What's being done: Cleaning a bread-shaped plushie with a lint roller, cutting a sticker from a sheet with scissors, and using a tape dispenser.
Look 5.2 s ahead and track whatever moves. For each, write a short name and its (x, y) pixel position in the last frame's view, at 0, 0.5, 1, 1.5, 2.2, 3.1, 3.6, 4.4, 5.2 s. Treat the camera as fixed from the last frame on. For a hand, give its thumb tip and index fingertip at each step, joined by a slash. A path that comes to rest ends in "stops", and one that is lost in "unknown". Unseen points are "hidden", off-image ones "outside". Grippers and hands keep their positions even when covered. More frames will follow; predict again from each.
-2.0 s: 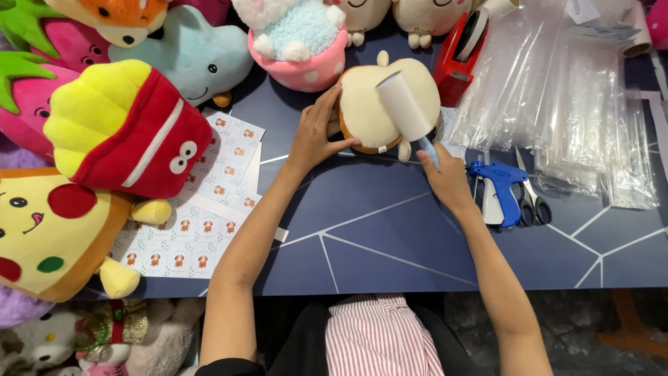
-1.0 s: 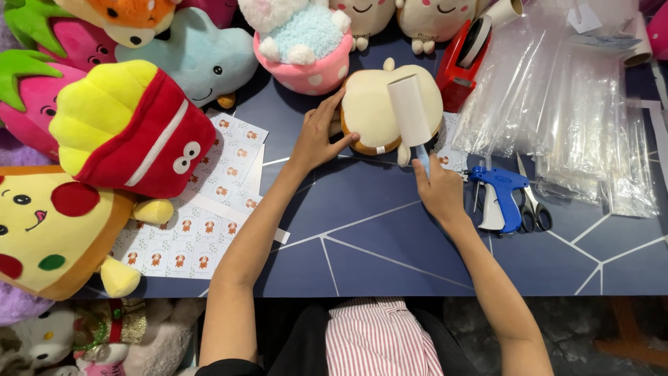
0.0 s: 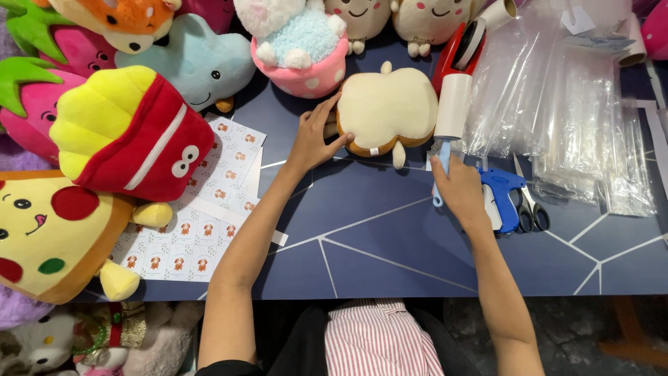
lint roller with light blue handle: (450, 117) (426, 119) (418, 119) (414, 119) (440, 111) (428, 110) (398, 126) (433, 109) (443, 101)
left hand: (355, 137)/(341, 93) (357, 137)/(343, 93) (360, 142)/(343, 94) (362, 143)/(343, 97) stops
right hand: (428, 159)/(439, 175) (416, 164)/(430, 175) (413, 163)/(427, 168) (409, 164)/(423, 161) (430, 152)/(439, 160) (432, 151)/(438, 163) (411, 162)/(423, 168) (441, 150)/(446, 162) (446, 149)/(446, 151)

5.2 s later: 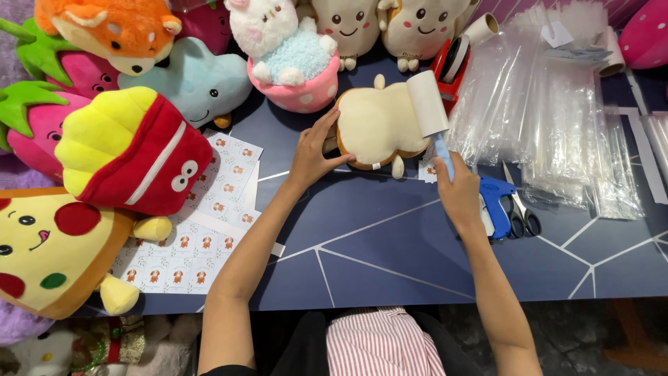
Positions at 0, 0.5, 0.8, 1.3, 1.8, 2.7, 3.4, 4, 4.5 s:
lint roller with light blue handle: (431, 114) (432, 115) (391, 138) (399, 131) (414, 123) (428, 117) (423, 118) (407, 124) (438, 109)
left hand: (357, 159)/(339, 111) (358, 161)/(340, 111) (357, 159)/(339, 110) (357, 160)/(339, 111) (357, 160)/(339, 112) (364, 147)/(332, 103) (360, 149)/(328, 104) stops
right hand: (436, 159)/(437, 161) (439, 159)/(439, 163) (414, 175)/(414, 175) (418, 169)/(425, 183) (426, 166)/(432, 178) (439, 160)/(446, 175) (419, 165)/(421, 173) (413, 169)/(419, 178) (441, 156)/(445, 165)

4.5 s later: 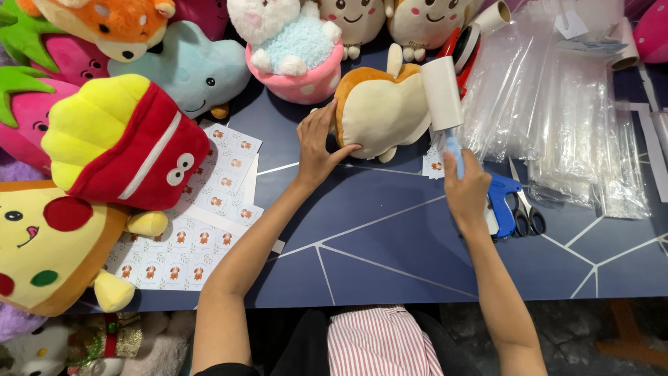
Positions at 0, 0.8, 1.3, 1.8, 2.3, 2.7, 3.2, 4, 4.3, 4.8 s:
lint roller with light blue handle: (445, 104) (428, 110) (423, 113) (386, 134) (388, 133) (392, 128) (387, 133) (375, 139) (433, 110) (441, 107)
right hand: (447, 153)/(450, 163) (436, 157)/(435, 169) (426, 159)/(424, 173) (406, 174)/(415, 174) (407, 173)/(412, 173) (409, 169)/(415, 169) (405, 174)/(414, 174) (394, 175)/(406, 176) (425, 158)/(425, 168) (429, 156)/(425, 167)

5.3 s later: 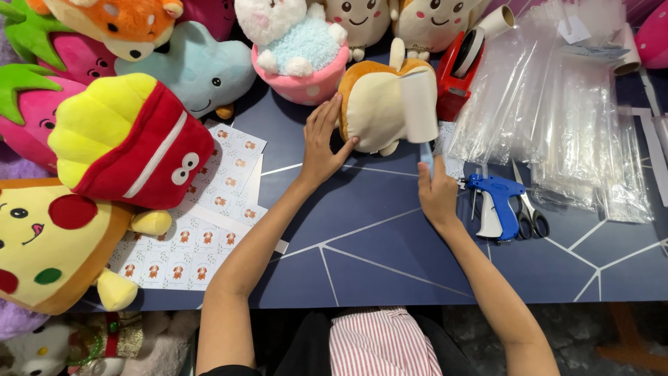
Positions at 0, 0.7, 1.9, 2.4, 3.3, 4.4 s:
lint roller with light blue handle: (421, 116) (445, 109) (441, 108) (443, 107) (387, 135) (395, 130)
right hand: (420, 164)/(425, 161) (434, 158)/(431, 164) (435, 156)/(436, 165) (438, 154)/(434, 167) (401, 174)/(413, 175) (404, 173)/(417, 172)

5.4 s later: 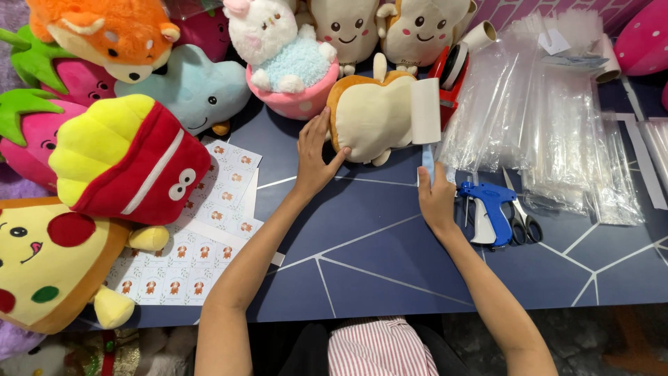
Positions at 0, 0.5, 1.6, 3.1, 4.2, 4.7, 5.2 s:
lint roller with light blue handle: (426, 121) (429, 120) (420, 122) (390, 141) (388, 143) (382, 144) (414, 127)
right hand: (422, 169)/(424, 177) (428, 165)/(425, 174) (420, 167)/(422, 176) (407, 180)/(416, 182) (406, 179)/(414, 181) (400, 181)/(411, 184) (415, 173)/(420, 170)

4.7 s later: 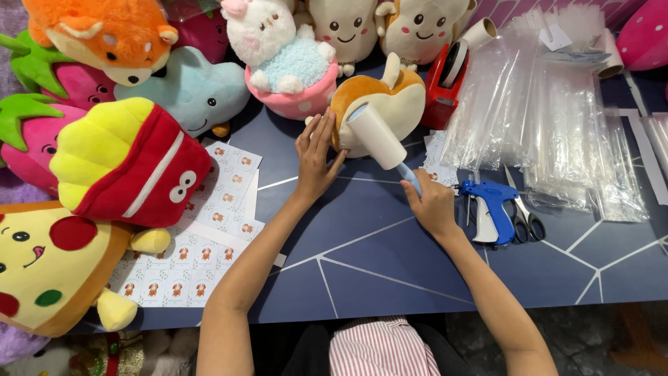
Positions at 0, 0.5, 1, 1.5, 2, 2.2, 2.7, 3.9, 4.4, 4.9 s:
bread-shaped plushie: (378, 113) (377, 114) (375, 113) (379, 116) (366, 108) (366, 110) stops
lint roller with light blue handle: (383, 144) (415, 126) (435, 117) (409, 129) (421, 124) (422, 123) (416, 123) (404, 129) stops
left hand: (348, 149)/(334, 116) (348, 149)/(328, 113) (344, 150)/(319, 99) (370, 134)/(334, 93) (358, 142)/(346, 102) (358, 143)/(349, 107) (357, 145)/(350, 108) stops
right hand: (401, 181)/(412, 184) (416, 172)/(422, 170) (432, 164)/(426, 177) (419, 171)/(423, 182) (425, 170)/(429, 179) (425, 169)/(429, 182) (424, 168)/(426, 180) (411, 173)/(417, 184) (407, 174)/(419, 177) (408, 174)/(421, 172)

